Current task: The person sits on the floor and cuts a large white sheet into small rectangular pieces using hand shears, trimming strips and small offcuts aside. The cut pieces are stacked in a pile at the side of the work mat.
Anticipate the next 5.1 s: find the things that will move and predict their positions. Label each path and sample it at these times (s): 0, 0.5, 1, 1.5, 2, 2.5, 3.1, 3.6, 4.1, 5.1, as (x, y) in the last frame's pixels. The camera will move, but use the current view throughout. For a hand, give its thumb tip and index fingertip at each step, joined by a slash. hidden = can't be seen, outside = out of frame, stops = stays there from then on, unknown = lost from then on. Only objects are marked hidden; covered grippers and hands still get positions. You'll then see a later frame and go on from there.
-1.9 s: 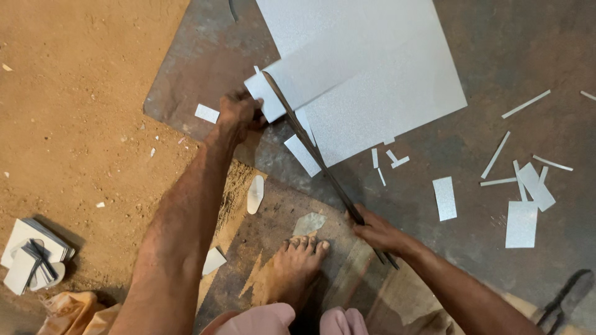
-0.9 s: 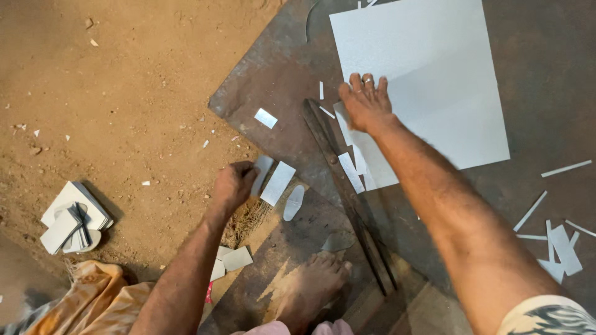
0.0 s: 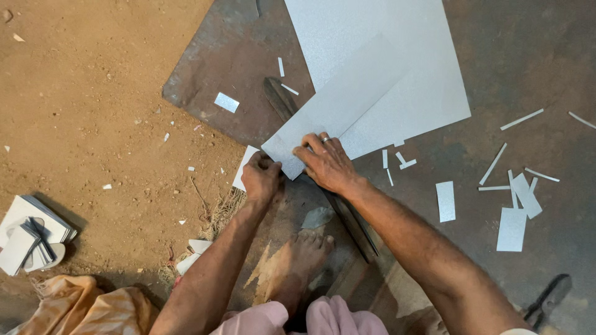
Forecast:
long metal shears: (322, 181) (322, 181) (316, 170) (338, 184) (334, 178) (335, 190) (330, 178) (324, 186) stops
long wide white strip: (335, 104) (335, 108) (320, 60) (308, 54) (353, 74) (351, 75) (355, 90) (370, 88) (377, 85) (361, 143)
small white rectangular template: (282, 156) (283, 155) (254, 88) (246, 80) (285, 102) (284, 105) (292, 115) (250, 163) (246, 153) (272, 139)
left hand: (278, 164)/(270, 155) (279, 161)/(271, 146) (252, 95)/(248, 78) (243, 84)/(241, 71) (278, 105)/(279, 96) (278, 107)/(277, 95) (285, 119)/(282, 109) (247, 159)/(246, 155) (245, 152)/(244, 151) (268, 145)/(266, 143)
right hand: (308, 171)/(296, 151) (311, 168)/(296, 149) (356, 236)/(355, 228) (386, 287)/(367, 263) (373, 272)/(356, 247) (353, 249)/(354, 233) (352, 237)/(354, 225) (336, 153)/(332, 125) (330, 124)/(318, 90) (304, 189)/(303, 165)

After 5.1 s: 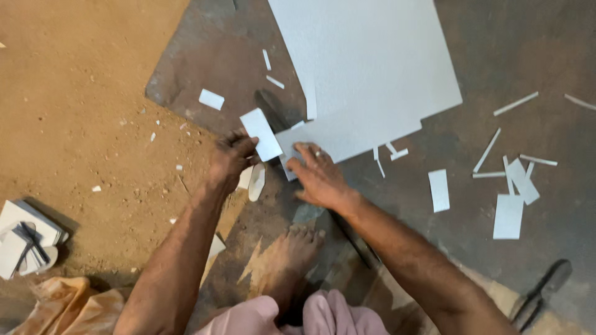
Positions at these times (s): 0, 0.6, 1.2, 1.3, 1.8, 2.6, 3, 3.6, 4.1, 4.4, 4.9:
long metal shears: (326, 200) (326, 200) (312, 175) (316, 174) (332, 183) (332, 193) (329, 190) (318, 176) stops
long wide white strip: (349, 135) (348, 139) (300, 67) (293, 52) (305, 67) (336, 81) (337, 82) (340, 76) (354, 85) (362, 92) (337, 134)
small white rectangular template: (261, 134) (289, 157) (240, 97) (231, 81) (251, 93) (277, 107) (276, 109) (244, 120) (247, 155) (235, 142) (281, 154)
left hand: (256, 141)/(255, 139) (285, 162)/(281, 148) (238, 103)/(230, 82) (230, 86)/(221, 65) (249, 97)/(247, 94) (272, 112)/(269, 101) (271, 114)/(268, 103) (248, 128)/(247, 122) (240, 152)/(239, 140) (233, 142)/(234, 139) (274, 159)/(273, 152)
right hand: (295, 184)/(292, 160) (309, 174)/(295, 154) (358, 248)/(357, 236) (361, 250)/(359, 237) (377, 281)/(360, 257) (354, 258)/(357, 237) (353, 252)/(353, 230) (343, 203)/(358, 197) (314, 117)/(295, 74) (316, 107)/(317, 99) (301, 177)/(290, 149)

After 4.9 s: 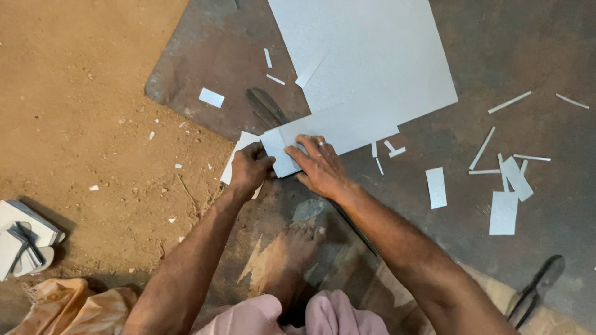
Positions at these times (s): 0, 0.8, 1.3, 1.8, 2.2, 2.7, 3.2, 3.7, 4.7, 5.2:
long metal shears: (317, 186) (313, 174) (323, 173) (316, 171) (318, 172) (319, 181) (317, 169) (313, 178) stops
long wide white strip: (335, 133) (295, 90) (268, 50) (305, 73) (309, 72) (310, 76) (315, 87) (320, 84) (324, 138) (320, 140)
small white rectangular template: (279, 153) (242, 113) (221, 83) (255, 101) (261, 99) (260, 104) (266, 113) (241, 156) (241, 147) (280, 161)
left hand: (273, 158)/(272, 151) (240, 120)/(232, 101) (223, 88)/(214, 75) (251, 107)/(245, 94) (256, 106)/(253, 94) (256, 109)/(252, 98) (262, 121)/(259, 110) (237, 156)/(233, 143) (232, 150)/(229, 142) (271, 163)/(266, 155)
right hand: (300, 176)/(289, 147) (361, 233)/(361, 226) (381, 268)/(360, 245) (370, 262)/(349, 237) (369, 266)/(362, 258) (348, 244)/(346, 230) (348, 233)/(349, 222) (345, 195)/(356, 185) (307, 173)/(298, 156) (301, 183)/(289, 161)

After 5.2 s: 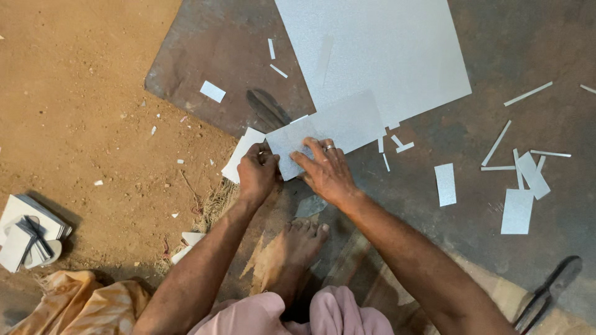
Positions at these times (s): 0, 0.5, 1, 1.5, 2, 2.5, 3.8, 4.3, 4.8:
long metal shears: (312, 177) (312, 177) (317, 174) (317, 180) (315, 182) (318, 179) (323, 176) (322, 176) (333, 157)
long wide white strip: (326, 133) (323, 132) (270, 55) (293, 76) (294, 77) (305, 90) (314, 83) stops
small white rectangular template: (284, 154) (280, 149) (230, 85) (251, 104) (253, 109) (264, 117) (263, 115) (263, 117) (247, 127)
left hand: (275, 157)/(270, 149) (269, 155)/(259, 132) (226, 94)/(220, 76) (247, 111)/(241, 97) (246, 117)/(244, 101) (255, 125)/(251, 110) (244, 116)/(265, 109) (245, 120)/(262, 112) (243, 136)/(244, 127)
right hand: (306, 177)/(293, 155) (315, 186)/(320, 164) (362, 253)/(365, 250) (370, 266)/(363, 234) (354, 255)/(355, 235) (356, 250)/(355, 233) (366, 255)/(364, 235) (364, 253)/(359, 238) (380, 211)/(382, 205)

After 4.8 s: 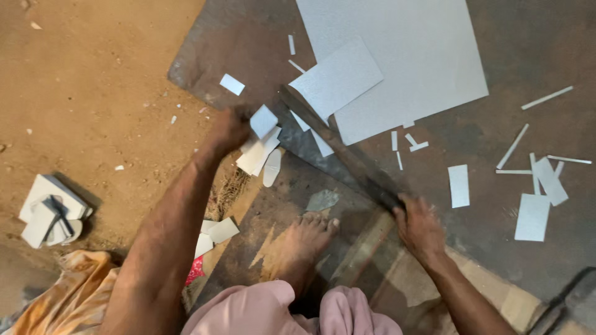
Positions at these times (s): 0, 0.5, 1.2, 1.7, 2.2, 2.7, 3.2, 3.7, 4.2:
long metal shears: (346, 155) (359, 154) stops
small white rectangular template: (263, 122) (256, 138) (260, 138) (251, 179) (210, 150) (30, 208) (66, 214) hidden hidden
white oval piece: (272, 167) (269, 175) (287, 138) (252, 180) hidden hidden hidden hidden hidden
small grey rounded template: hidden hidden hidden hidden hidden (206, 230) (220, 228) (217, 183) (214, 124)
left hand: (258, 130)/(260, 122) (258, 146)/(251, 135) (233, 99)/(269, 114) (227, 129)/(252, 125) (217, 150)/(206, 150) (45, 214)/(30, 204) (65, 233)/(59, 218) (185, 227)/(184, 223) (196, 122)/(203, 111)
right hand: (391, 211)/(393, 205) (280, 175)/(265, 168) (295, 139)/(299, 124) (248, 227)/(265, 201) (229, 169)/(229, 159) (190, 209)/(190, 199) (239, 235)/(226, 215) (223, 232)/(217, 224) (327, 200)/(326, 176)

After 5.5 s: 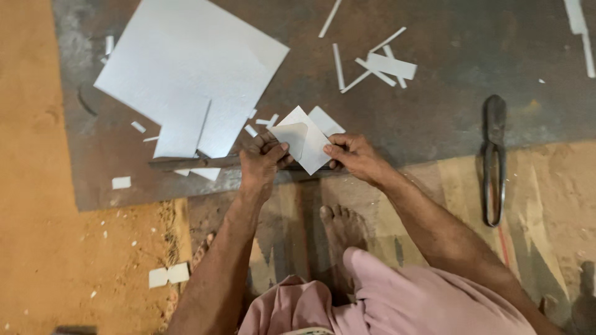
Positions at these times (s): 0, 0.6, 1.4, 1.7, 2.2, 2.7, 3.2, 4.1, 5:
long metal shears: (233, 163) (245, 173) (547, 218) stops
shorter black shears: (494, 158) (494, 158) (494, 158) (494, 158) (494, 158) (494, 158) (490, 145) (357, 181) (353, 178)
medium white rectangular card: (304, 140) (239, 142) (344, 121) (339, 116) (342, 107) (292, 116) (267, 115) (314, 140) (316, 145)
small grey rounded template: (289, 139) (213, 153) (328, 140) (316, 134) (301, 127) (290, 121) (265, 124) (306, 146) (305, 149)
left hand: (283, 144)/(279, 139) (211, 157)/(194, 144) (313, 146)/(299, 131) (321, 150)/(310, 139) (329, 130)/(326, 118) (288, 131)/(286, 122) (266, 129)/(265, 122) (307, 149)/(304, 146) (308, 151)/(307, 148)
right hand: (328, 142)/(322, 149) (302, 199)/(306, 186) (462, 203)/(490, 180) (350, 181)/(359, 125) (361, 155)/(365, 97) (443, 176)/(479, 155) (483, 189)/(490, 187) (385, 232)/(380, 209) (375, 220)/(374, 216)

